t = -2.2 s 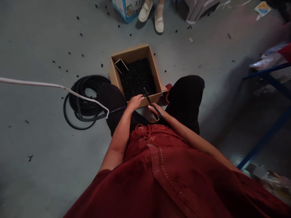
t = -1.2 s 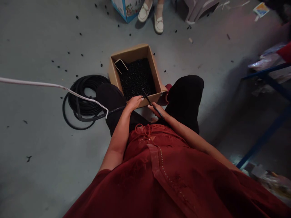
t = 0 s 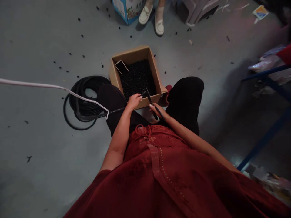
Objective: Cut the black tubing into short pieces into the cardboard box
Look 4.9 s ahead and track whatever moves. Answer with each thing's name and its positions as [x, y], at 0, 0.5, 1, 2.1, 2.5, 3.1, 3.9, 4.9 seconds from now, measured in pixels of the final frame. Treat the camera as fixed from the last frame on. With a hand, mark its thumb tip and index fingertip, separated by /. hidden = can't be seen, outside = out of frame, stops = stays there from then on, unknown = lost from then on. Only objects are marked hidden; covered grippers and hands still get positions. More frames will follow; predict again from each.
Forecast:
left hand: [141, 97]/[143, 96] [143, 98]/[145, 99] [143, 99]/[145, 100] [143, 100]/[145, 100] [142, 100]/[143, 103] [141, 102]/[143, 100] [142, 96]/[143, 95] [143, 98]/[145, 97]

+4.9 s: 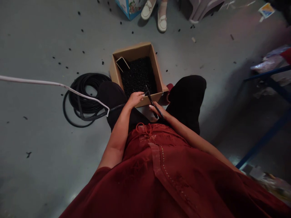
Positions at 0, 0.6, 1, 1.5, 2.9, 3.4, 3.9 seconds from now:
left hand: [144, 96]/[146, 95] [144, 98]/[147, 97] [145, 98]/[147, 97] [144, 97]/[145, 101] [144, 95]/[146, 95] [145, 98]/[148, 97] [145, 99]/[147, 99]

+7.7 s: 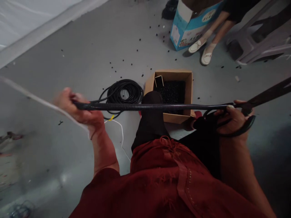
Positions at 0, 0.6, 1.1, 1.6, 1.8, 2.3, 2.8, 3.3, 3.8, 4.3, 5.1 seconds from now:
black scissors: [252, 106] [254, 111] [220, 110] [192, 119] [189, 123] [181, 121] [181, 121] [180, 121] [179, 119] stops
coiled black tubing: [123, 105] [123, 103] [124, 102] [128, 99] stops
left hand: [75, 95]/[70, 87] [136, 116]/[138, 112] [186, 119]/[188, 108] [176, 111]/[178, 108] [174, 109]/[175, 108] [176, 113]/[177, 111] [176, 114]/[177, 113] [176, 115]/[177, 114] [174, 112]/[174, 112] [171, 111]/[171, 109] [173, 113]/[174, 112]
right hand: [227, 110]/[238, 104] [227, 115]/[241, 112] [199, 114]/[206, 109] [186, 121]/[186, 118] [184, 126]/[182, 123] [177, 125]/[178, 121] [176, 123]/[178, 120] [177, 123]/[177, 123] [176, 120]/[176, 122] [174, 121]/[175, 121] [172, 123]/[175, 121]

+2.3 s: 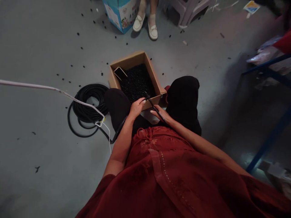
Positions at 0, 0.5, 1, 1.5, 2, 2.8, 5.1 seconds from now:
black scissors: [153, 106] [153, 106] [152, 106] [151, 105] [151, 105] [150, 107] [152, 97]
coiled black tubing: [90, 110] [90, 110] [90, 110] [90, 111] [90, 112] [90, 111] [83, 113]
right hand: [150, 111]/[152, 106] [149, 110]/[151, 106] [150, 110]/[151, 109] [148, 107]/[150, 108] [148, 109]/[150, 107] [147, 111]/[149, 107] [146, 102]/[148, 99]

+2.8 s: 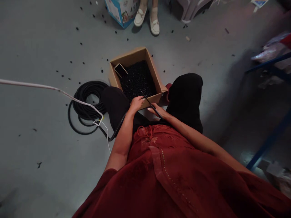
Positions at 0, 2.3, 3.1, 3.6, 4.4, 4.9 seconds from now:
black scissors: [151, 105] [152, 94] [150, 104] [148, 105] [148, 103] [148, 100]
coiled black tubing: [90, 108] [82, 111] [83, 111] [85, 110] stops
left hand: [143, 100]/[145, 98] [142, 103]/[144, 100] [135, 98]/[134, 96] [137, 97]/[138, 95] [138, 97]/[139, 95] [140, 95]/[142, 95]
right hand: [147, 109]/[149, 106] [146, 100]/[148, 96] [148, 111]/[149, 105] [144, 111]/[146, 105] [144, 107]/[145, 104] [145, 103]/[147, 103]

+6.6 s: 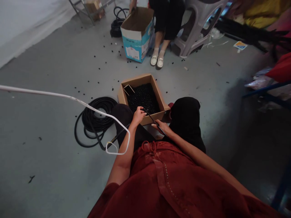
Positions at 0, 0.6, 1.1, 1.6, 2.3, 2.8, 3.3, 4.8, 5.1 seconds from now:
left hand: [145, 114]/[144, 108] [146, 114]/[144, 111] [148, 113]/[147, 111] [148, 115]/[149, 112] [147, 115]/[148, 112] [147, 116]/[148, 113] [148, 117]/[148, 115] [148, 115]/[150, 113] [148, 117]/[151, 114]

